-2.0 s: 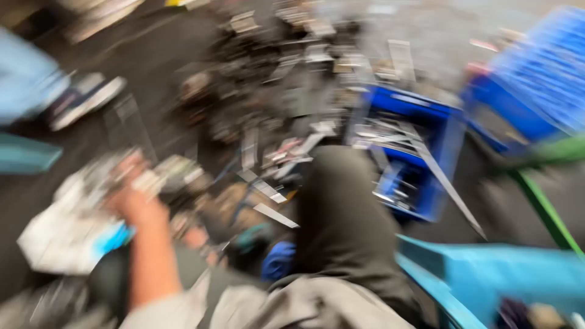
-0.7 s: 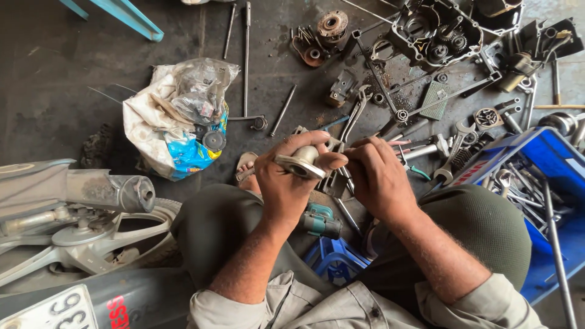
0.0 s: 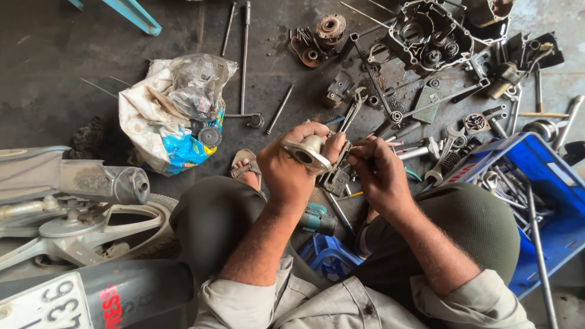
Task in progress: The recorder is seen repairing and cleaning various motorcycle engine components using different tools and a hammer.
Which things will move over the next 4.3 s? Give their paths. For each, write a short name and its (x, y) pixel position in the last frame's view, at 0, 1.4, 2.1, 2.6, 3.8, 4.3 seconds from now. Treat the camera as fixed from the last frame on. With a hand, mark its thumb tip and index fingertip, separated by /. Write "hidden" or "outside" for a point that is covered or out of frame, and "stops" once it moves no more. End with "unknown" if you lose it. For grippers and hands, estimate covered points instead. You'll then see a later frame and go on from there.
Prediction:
motorcycle cylinder head with intake pipe: (324, 163) (288, 155) (294, 162) (304, 177) (307, 188) (313, 187)
shiny hollow steel rocker pin: hidden (358, 149) (365, 145) (365, 145) (356, 171) (344, 165)
left hand: (345, 137)/(322, 130) (300, 117)/(285, 119) (286, 138)/(281, 135) (304, 183)/(297, 163) (250, 243)/(269, 202) (239, 252)/(269, 205)
right hand: (350, 160)/(357, 157) (374, 163)/(386, 160) (374, 155)/(365, 146) (371, 153)/(359, 150) (374, 171)/(370, 167) (345, 201)/(345, 180)

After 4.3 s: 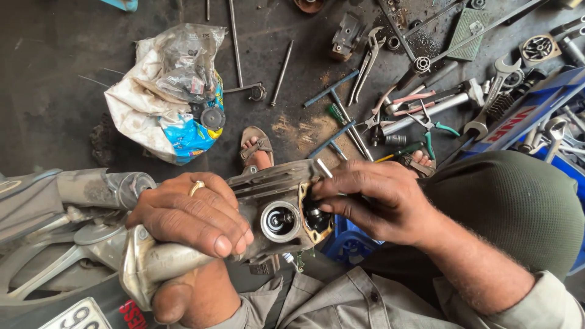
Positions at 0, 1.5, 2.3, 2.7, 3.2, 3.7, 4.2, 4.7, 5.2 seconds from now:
motorcycle cylinder head with intake pipe: (270, 218) (273, 220) (271, 226) (263, 230) (249, 212) (285, 204) (274, 200) (260, 193) (261, 198)
shiny hollow steel rocker pin: (324, 169) hidden hidden hidden (331, 165) (318, 161) (277, 176) (236, 174) (263, 191)
slim steel pin: hidden (347, 185) (344, 189) (350, 188) (372, 185) (369, 180) (359, 161) (324, 163) (328, 162)
left hand: (166, 326)/(221, 243) (232, 260)/(260, 204) (246, 258)/(267, 208) (236, 253)/(261, 206) (230, 197)/(241, 173) (297, 191)/(289, 162) (276, 191)/(265, 169) (227, 188)/(220, 169) (256, 204)/(242, 180)
right hand: (329, 209)/(323, 189) (327, 204)/(328, 190) (327, 206)/(327, 196) (329, 203)/(334, 195) (346, 182)/(343, 173) (340, 174)/(334, 156) (327, 176)/(326, 135) (330, 181)/(331, 166) (328, 172)/(331, 156)

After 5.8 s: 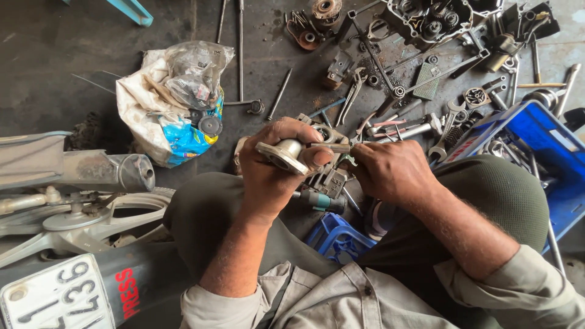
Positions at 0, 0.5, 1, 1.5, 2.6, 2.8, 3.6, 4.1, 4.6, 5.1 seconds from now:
motorcycle cylinder head with intake pipe: (317, 162) (309, 155) (306, 150) (320, 167) (314, 157) (332, 156) (348, 175) (343, 195) (346, 192) (351, 192)
shiny hollow steel rocker pin: (330, 147) (319, 138) (312, 142) (337, 161) (331, 138) (326, 135) (295, 191) (294, 229) (306, 237) (316, 231)
slim steel pin: (353, 146) (346, 150) (356, 153) (364, 150) (485, 152) outside hidden hidden hidden hidden
left hand: (330, 156)/(312, 139) (318, 145)/(301, 134) (310, 153)/(291, 137) (336, 169)/(319, 145) (327, 158)/(317, 139) (333, 158)/(326, 140) (350, 214)/(348, 194) (286, 245)/(286, 210) (294, 253)/(298, 222) (305, 244)/(309, 215)
right hand: (348, 168)/(358, 158) (342, 156)/(362, 160) (354, 159)/(381, 173) (373, 162)/(380, 153) (495, 179)/(496, 160) outside outside (479, 215)/(473, 192) (366, 207)/(352, 187) (364, 215)/(358, 181)

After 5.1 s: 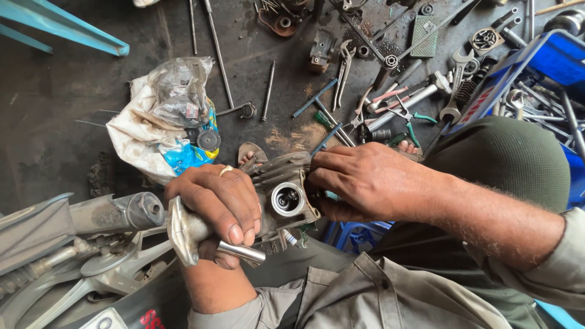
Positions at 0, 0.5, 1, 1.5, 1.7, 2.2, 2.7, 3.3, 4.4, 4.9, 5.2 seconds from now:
motorcycle cylinder head with intake pipe: (277, 203) (281, 196) (270, 198) (273, 197) (277, 189) (289, 174) (279, 169) (300, 148) (297, 183) (295, 219) (297, 224)
shiny hollow steel rocker pin: (241, 251) (254, 241) (265, 232) (272, 223) (275, 196) (295, 155) (368, 104) hidden (317, 93) (323, 136) (326, 143)
left hand: (226, 269)/(233, 236) (237, 262)/(239, 227) (257, 251)/(255, 216) (263, 241)/(261, 209) (273, 216)/(263, 187) (293, 167)/(280, 147) (248, 183)/(243, 156) (250, 114)/(236, 85) (242, 261)/(225, 251) (253, 278)/(222, 266) (265, 273)/(250, 270)
right hand: (327, 212)/(313, 179) (332, 207)/(328, 180) (317, 184)/(323, 169) (322, 175)/(321, 161) (324, 161)/(320, 162) (308, 181)/(303, 143) (369, 102)/(366, 105) (308, 130)/(284, 133) (324, 104)/(321, 94) (329, 148)/(326, 131) (330, 154)/(328, 138)

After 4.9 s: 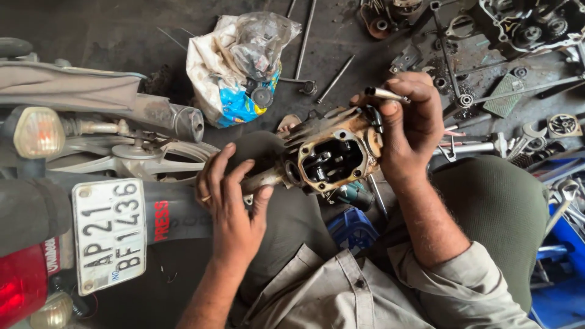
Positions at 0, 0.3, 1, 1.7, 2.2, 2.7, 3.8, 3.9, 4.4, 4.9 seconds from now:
motorcycle cylinder head with intake pipe: (329, 154) (329, 158) (342, 157) (353, 163) (348, 165) (344, 167) (324, 161) stops
shiny hollow steel rocker pin: (386, 94) (386, 99) (380, 102) (394, 109) (391, 113) (390, 113) (387, 112) (385, 114) stops
left hand: (271, 187)/(252, 167) (293, 173)/(285, 161) (315, 163)/(311, 164) (339, 180)/(331, 181) (337, 175)/(324, 169) (338, 184)/(330, 167) (284, 178)/(274, 166) (284, 175)/(276, 163) (285, 175)/(279, 164) (279, 181)/(276, 171)
right hand: (387, 104)/(389, 93) (386, 108)/(389, 97) (385, 106)/(390, 97) (394, 118)/(397, 107) (394, 119)/(396, 107) (387, 121)/(391, 110) (386, 121)/(390, 110) (386, 120)/(390, 109) (385, 123)/(389, 111) (382, 125)/(386, 114)

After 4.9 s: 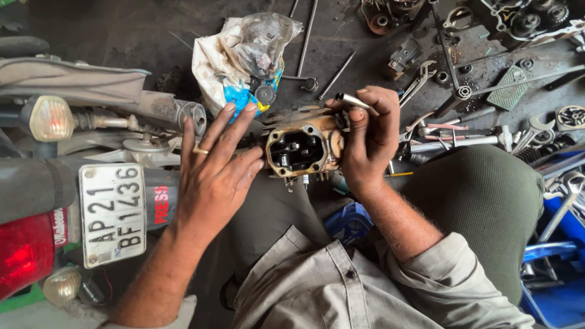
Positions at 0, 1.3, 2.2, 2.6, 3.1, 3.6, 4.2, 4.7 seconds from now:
motorcycle cylinder head with intake pipe: (300, 146) (303, 150) (300, 155) (297, 161) (298, 161) (297, 160) (294, 160) (290, 161)
shiny hollow steel rocker pin: (354, 101) (346, 110) (336, 118) (333, 128) (338, 128) (334, 125) stops
left hand: (260, 164)/(256, 155) (279, 160)/(276, 162) (271, 161)/(269, 169) (281, 174)/(273, 169) (283, 172)/(284, 157) (288, 168)/(286, 160) (284, 173)/(280, 165) (287, 179)/(279, 171)
right hand: (352, 109)/(356, 99) (349, 116)/(353, 104) (344, 120)/(349, 110) (340, 128)/(345, 118) (343, 130)/(348, 120) (340, 128)/(343, 121) (334, 131)/(337, 124) (336, 131)/(341, 120)

